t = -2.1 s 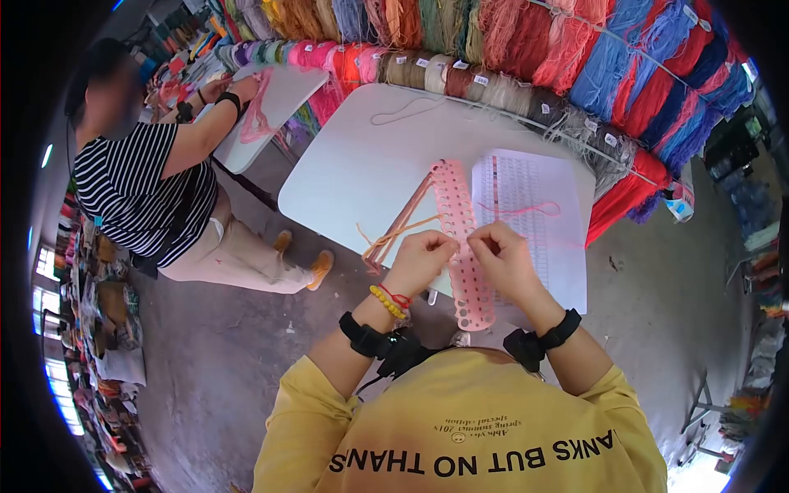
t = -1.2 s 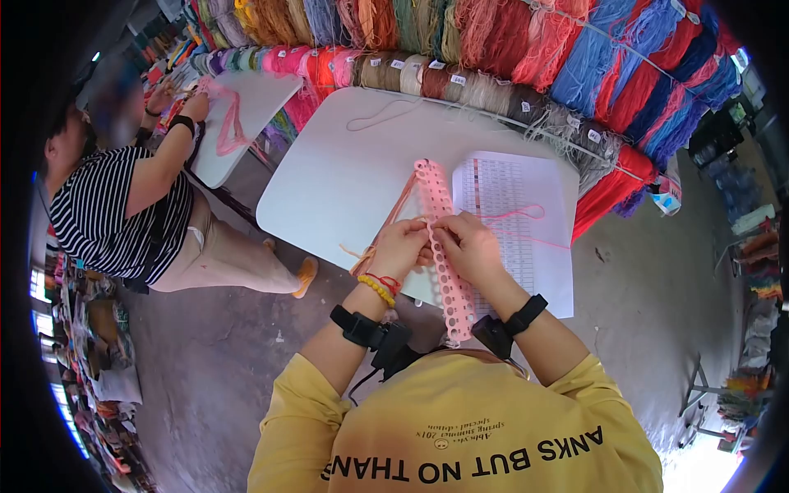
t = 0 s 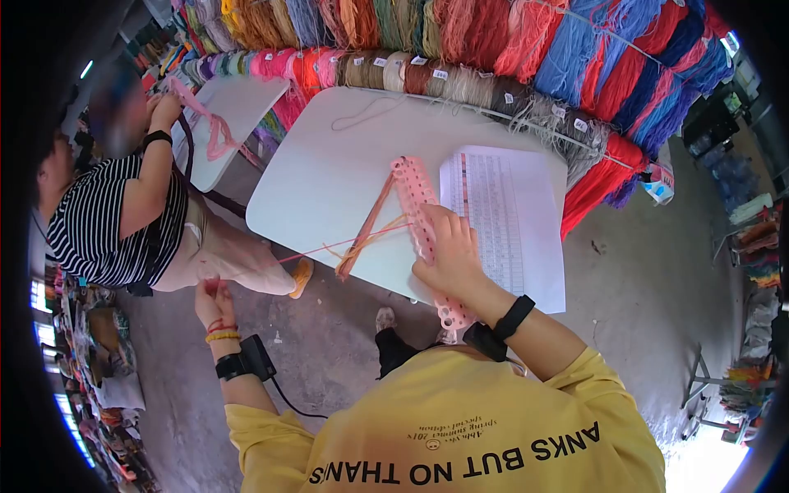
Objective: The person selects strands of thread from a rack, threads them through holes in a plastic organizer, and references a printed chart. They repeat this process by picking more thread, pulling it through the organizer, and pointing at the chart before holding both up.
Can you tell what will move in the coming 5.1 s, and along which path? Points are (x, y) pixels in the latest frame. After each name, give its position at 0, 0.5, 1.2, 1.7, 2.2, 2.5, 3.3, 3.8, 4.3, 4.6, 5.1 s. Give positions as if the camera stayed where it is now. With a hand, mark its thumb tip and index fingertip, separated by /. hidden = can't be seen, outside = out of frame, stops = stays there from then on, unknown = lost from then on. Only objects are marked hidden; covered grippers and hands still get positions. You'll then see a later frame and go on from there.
pink thread strand: (325, 248) (364, 238) stops
left hand: (209, 277)/(215, 275) (396, 282)/(391, 271) (429, 289)/(415, 246) unknown
right hand: (426, 261)/(429, 208) (507, 259)/(513, 228) (501, 279)/(507, 244) (492, 274)/(493, 252) (489, 266)/(494, 230) (486, 265)/(492, 228) (486, 264)/(492, 230) stops

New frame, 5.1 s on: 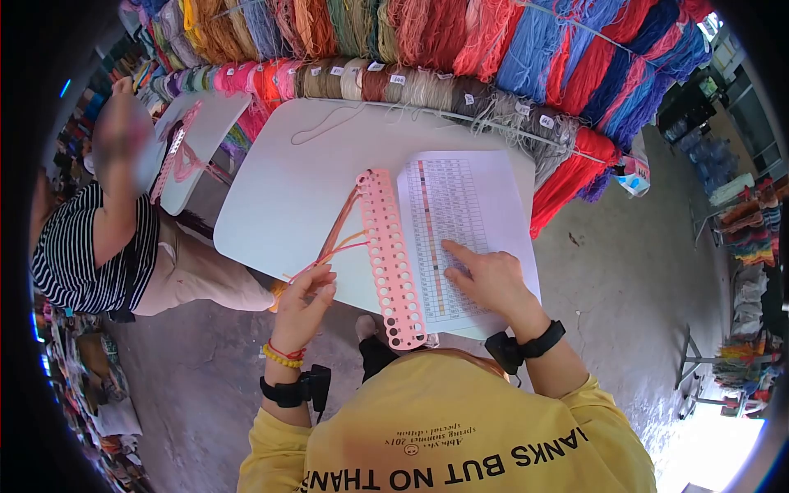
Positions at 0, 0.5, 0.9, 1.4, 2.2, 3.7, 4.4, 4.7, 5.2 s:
light pink thread strand: hidden hidden hidden hidden (239, 105) (277, 165) (468, 274) (460, 291) (462, 271)
left hand: (332, 290)/(329, 268) (327, 288)/(325, 267) (319, 285)/(319, 263) (303, 234)/(309, 212) (255, 113)/(256, 110) (252, 160)/(253, 157) (370, 259)/(370, 258) (367, 277)/(368, 280) (360, 256)/(368, 261)
right hand: (453, 273)/(452, 245) (452, 273)/(453, 238) (453, 273)/(454, 239) (448, 268)/(452, 237) (397, 245)/(406, 226) (291, 181)/(285, 144) (643, 221)/(652, 202) (378, 296)/(372, 269) (387, 252)/(389, 247)

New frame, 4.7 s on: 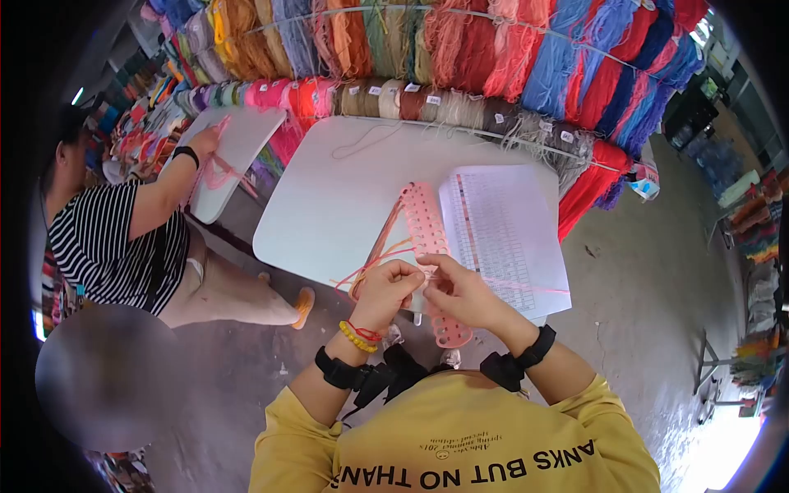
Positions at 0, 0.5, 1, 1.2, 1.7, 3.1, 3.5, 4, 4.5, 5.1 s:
pink plastic thread organizer with holes: (433, 255) (434, 263) (437, 261) (434, 262) (431, 264) (430, 266) (432, 267) (423, 276) (387, 314) (560, 307)
printed paper color chart: (503, 242) (503, 242) (503, 242) (503, 242) (503, 242) (499, 246) (499, 247) (518, 261) (540, 302) (638, 320)
light pink thread strand: (505, 286) (503, 270) (507, 267) (508, 271) (505, 262) (386, 253) (387, 260) hidden hidden hidden
left hand: (422, 275)/(422, 278) (411, 257)/(417, 263) (419, 256)/(423, 257) (418, 255)/(422, 254) (409, 256)/(421, 246) (416, 313)/(423, 320) (440, 324)/(441, 331) (429, 330)/(427, 304) (383, 379)/(384, 352) (567, 390)/(570, 358)
right hand: (432, 292)/(425, 268) (436, 254)/(437, 250) (434, 252)/(436, 247) (430, 256)/(431, 249) (428, 260)/(431, 254) (562, 266)/(564, 268) (553, 277)/(552, 281) (571, 305)/(566, 301) (582, 367)/(576, 360) (665, 384)/(657, 380)

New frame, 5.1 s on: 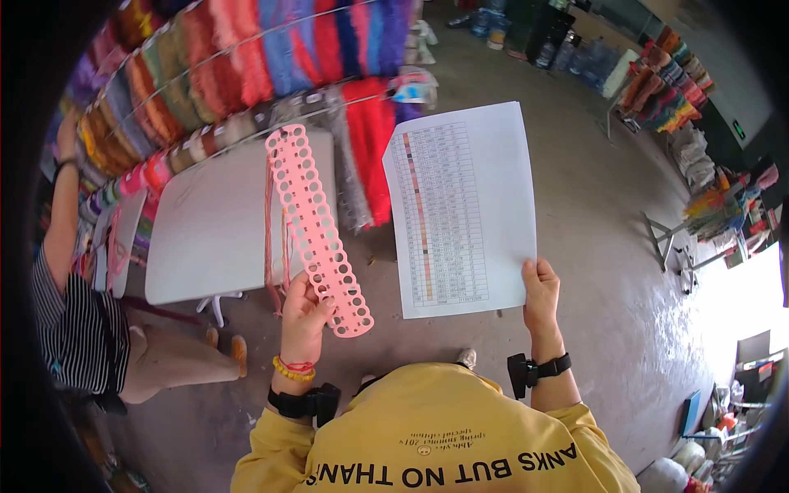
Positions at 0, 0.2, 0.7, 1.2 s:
pink plastic thread organizer with holes: (314, 232) (443, 199) (525, 137) (524, 67)
printed paper color chart: (461, 212) (535, 202) (575, 169) (565, 101)
left hand: (333, 301)/(325, 269) (453, 260)/(439, 226) (533, 172)/(523, 154) (524, 83)/(523, 78)
right hand: (527, 260)/(517, 260) (593, 247)/(583, 249) (617, 199)/(610, 201) (600, 119)/(594, 121)

